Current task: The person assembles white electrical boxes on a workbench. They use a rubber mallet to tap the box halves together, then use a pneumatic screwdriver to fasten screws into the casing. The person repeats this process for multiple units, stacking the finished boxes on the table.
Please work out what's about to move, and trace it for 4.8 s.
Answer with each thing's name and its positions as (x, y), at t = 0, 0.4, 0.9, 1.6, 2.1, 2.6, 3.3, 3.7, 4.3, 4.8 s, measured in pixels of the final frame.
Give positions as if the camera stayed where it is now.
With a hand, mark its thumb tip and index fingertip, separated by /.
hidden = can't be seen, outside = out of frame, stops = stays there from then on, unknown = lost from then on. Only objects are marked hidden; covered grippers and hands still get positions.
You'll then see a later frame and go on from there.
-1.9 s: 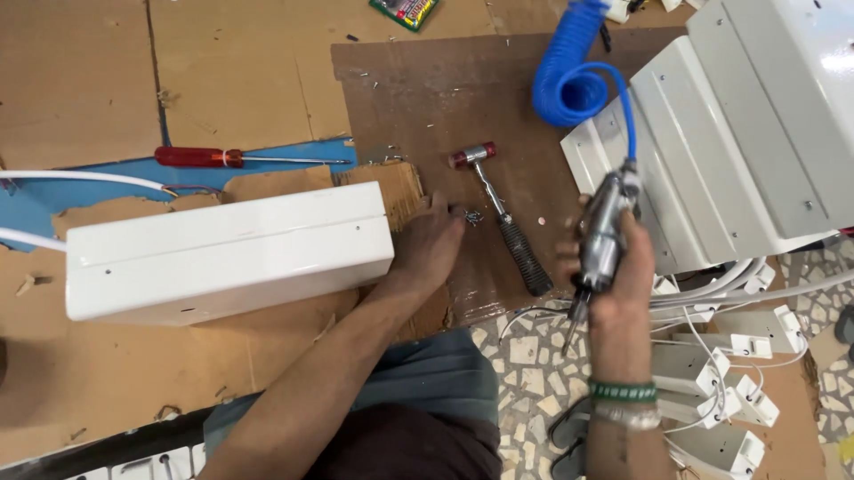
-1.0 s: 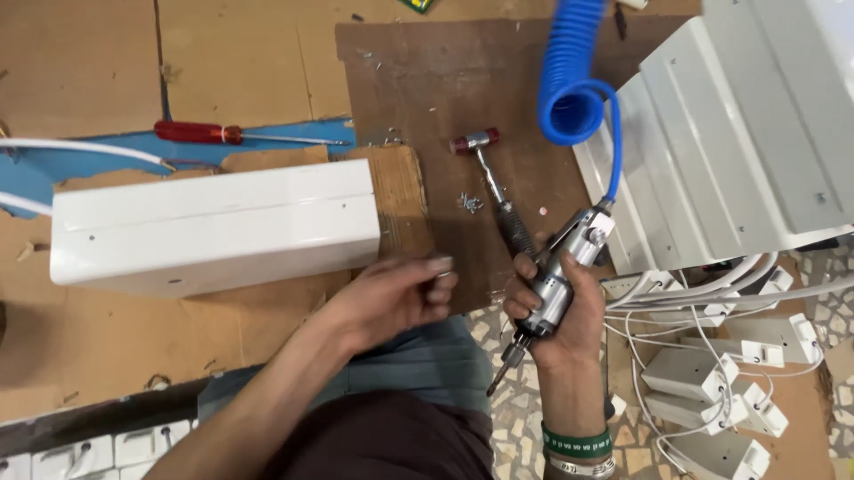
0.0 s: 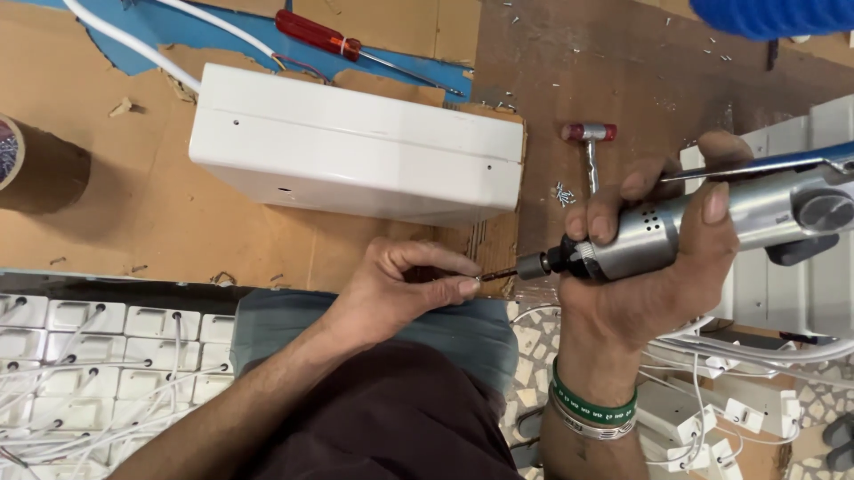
silver pneumatic screwdriver with blue hose: (694, 229) (696, 218) (745, 181) (778, 91) (751, 86) (683, 109) (684, 98) (683, 81) (666, 45) (665, 41)
small silver screw: (478, 279) (474, 273) (481, 240) (503, 150) (481, 136) (456, 122) (435, 134) stops
left hand: (466, 289)/(475, 272) (466, 283)/(474, 268) (515, 260)/(498, 241) (495, 224)/(437, 149) (491, 219)/(437, 161) (497, 209)/(438, 165) (488, 210)/(450, 157) stops
right hand: (712, 204)/(694, 169) (702, 204)/(683, 162) (755, 183)/(703, 127) (776, 61)/outside (706, 67)/(698, 26) (602, 111)/(618, 46) (559, 100)/(575, 58) (540, 93)/(558, 56) (546, 71)/(563, 51) (536, 67)/(559, 43)

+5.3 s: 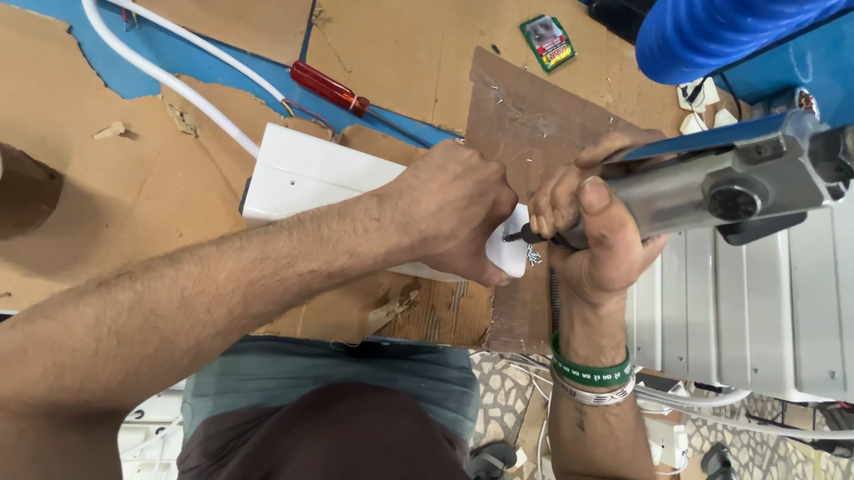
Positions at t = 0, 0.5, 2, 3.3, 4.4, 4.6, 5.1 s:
silver pneumatic screwdriver with blue hose: (694, 191) (695, 179) (686, 287) (547, 296) (393, 19) (392, 16) (372, 23)
white electrical box with cable: (384, 204) (392, 194) (376, 202) (376, 202) (403, 209) stops
small silver screw: (504, 239) hidden (485, 249) stops
small silver screw: hidden hidden hidden (346, 308) (233, 188) (233, 192) (229, 195)
left hand: (498, 282)/(468, 223) (498, 276)/(469, 213) (264, 332)/(290, 304) (325, 308)/(347, 305) (275, 191)/(160, 96) stops
right hand: (592, 189)/(597, 166) (593, 170)/(601, 150) (736, 273)/(697, 217) (535, 291)/(492, 227) (303, 28)/(303, 7) (279, 47)/(281, 7) (247, 62)/(267, 34)

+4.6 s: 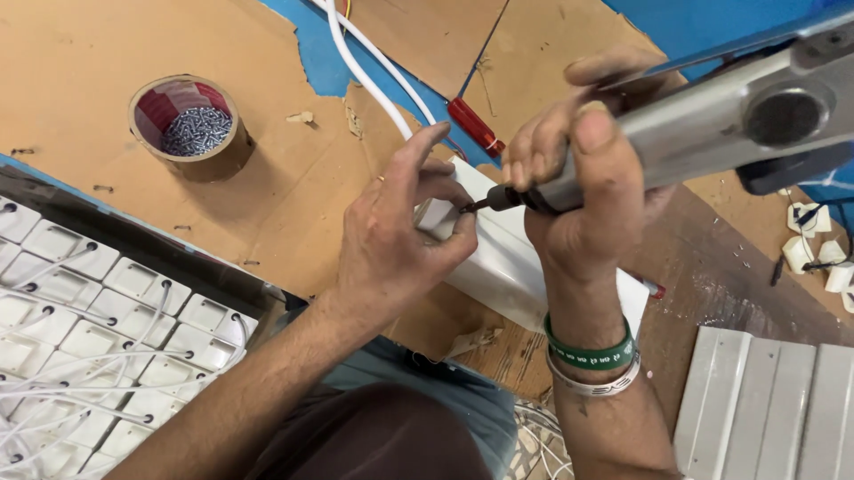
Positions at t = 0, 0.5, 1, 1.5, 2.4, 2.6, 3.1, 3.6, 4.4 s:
silver pneumatic screwdriver with blue hose: (701, 131) (686, 132) (676, 134) (671, 129) (666, 132) (664, 130) (658, 125) outside (679, 343)
white electrical box with cable: (527, 256) (523, 252) (523, 252) (524, 251) (524, 248) (525, 248) (529, 246) (523, 260) (426, 210)
left hand: (465, 214)/(441, 122) (466, 213)/(436, 120) (467, 215)/(437, 126) (467, 214)/(436, 127) (464, 210)/(436, 123) (467, 212)/(437, 124) (472, 214)/(452, 127) (476, 227)/(466, 162) (415, 246)/(439, 181)
right hand: (589, 123)/(587, 91) (564, 129)/(566, 106) (554, 135)/(559, 110) (544, 131)/(549, 114) (542, 138)/(542, 116) (545, 135)/(554, 115) (535, 128)/(540, 109) outside/(853, 170) (658, 339)/(686, 343)

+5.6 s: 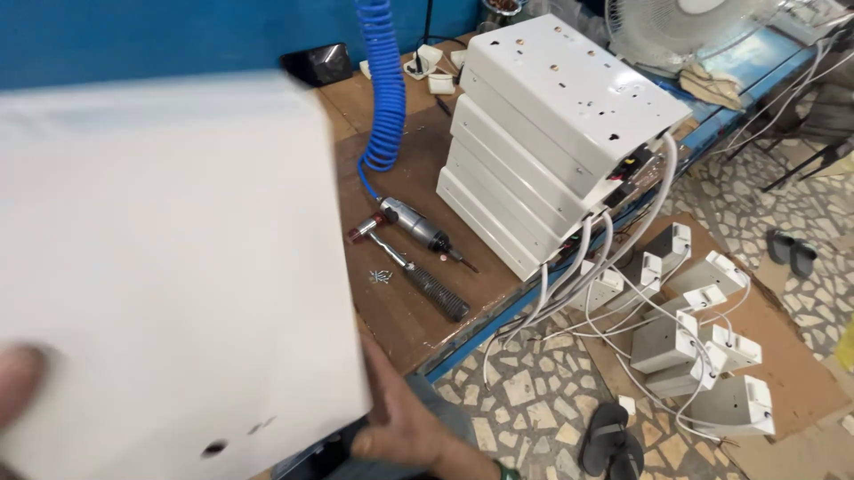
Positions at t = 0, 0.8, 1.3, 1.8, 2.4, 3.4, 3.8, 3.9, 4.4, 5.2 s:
white electrical box with cable: (173, 273) (586, 33) (607, 46) (615, 52) (516, 109) stops
red-headed mallet with black grip: (407, 267) (407, 267) (407, 267) (407, 267) (407, 267) (416, 275) (362, 255) (322, 252) (254, 275) (254, 275)
bunch of small silver screws: (380, 276) (380, 276) (380, 276) (380, 276) (380, 276) (380, 276) (380, 276) (382, 277) (388, 282) (398, 289)
left hand: (80, 405)/(63, 336) (319, 347)/(297, 278) (267, 414)/(248, 383) (291, 420)/(273, 395) (304, 436)/(293, 411) (308, 442)/(292, 420) (314, 448)/(298, 426) (312, 451)/(296, 430) (295, 463)/(281, 446) (393, 310)/(388, 283)
right hand: (354, 441)/(338, 331) (704, 59)/(672, 47) (710, 54)/(670, 53) (737, 56)/(669, 90) (692, 149)/(709, 138) (429, 310)/(440, 272) (371, 283)/(374, 259) (337, 276)/(336, 251) (333, 268)/(335, 255) (410, 300)/(395, 284)

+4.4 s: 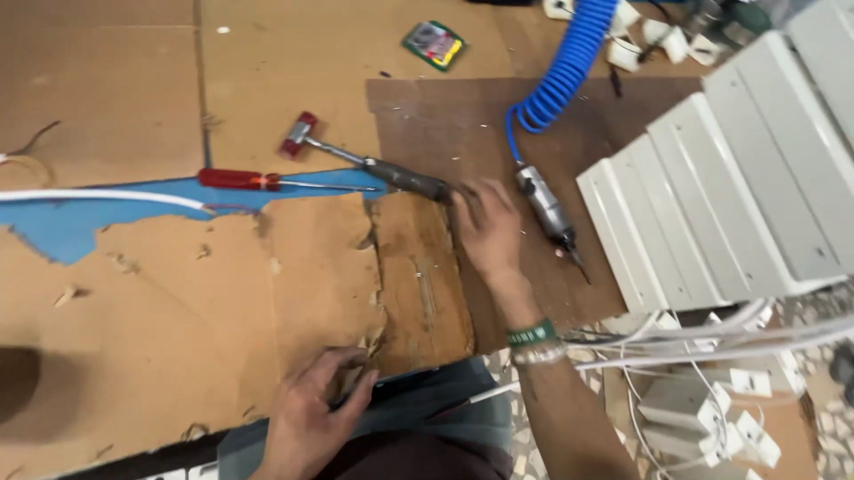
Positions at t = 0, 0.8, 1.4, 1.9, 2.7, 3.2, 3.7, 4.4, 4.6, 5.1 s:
bunch of small silver screws: (501, 238) (509, 244) (500, 245) (486, 227) (119, 342) (125, 349) (130, 356) stops
left hand: (371, 375)/(361, 354) (491, 261)/(495, 231) (484, 251)/(492, 243) (480, 226)/(482, 221) (96, 361)/(95, 338) (137, 317)/(137, 308) (475, 248)/(479, 242) (475, 239)/(479, 230) (477, 232)/(484, 228) (496, 233)/(498, 235)
right hand: (459, 196)/(467, 182) (512, 259)/(505, 236) (505, 253)/(504, 229) (494, 228)/(499, 220) (164, 324)/(150, 306) (515, 237)/(518, 224) (514, 241)/(514, 229) (524, 251)/(520, 236) (515, 255)/(518, 248) (507, 260)/(514, 240)

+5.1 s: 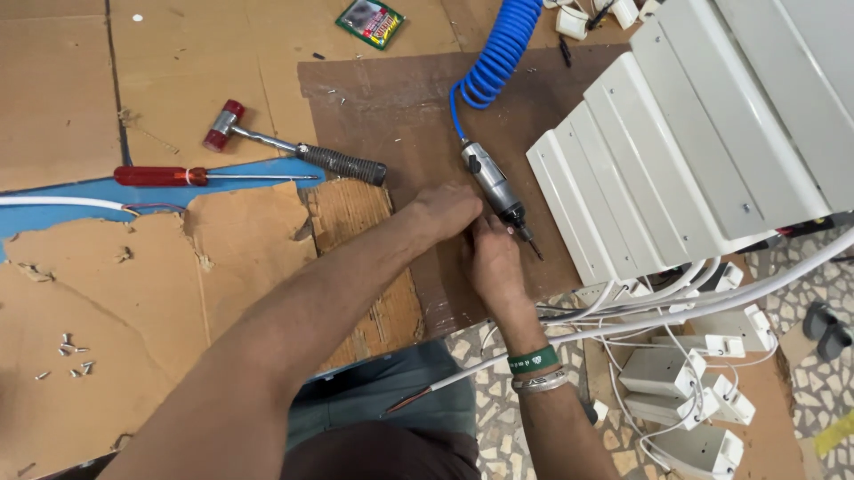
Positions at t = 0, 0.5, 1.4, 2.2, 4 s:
left hand: (459, 216)/(462, 218) (445, 225)/(451, 217) (3, 403)/(3, 393) (256, 340)/(251, 329) outside
right hand: (470, 244)/(476, 223) (469, 242)/(471, 232) (210, 327)/(210, 313) (369, 265)/(369, 248) unknown

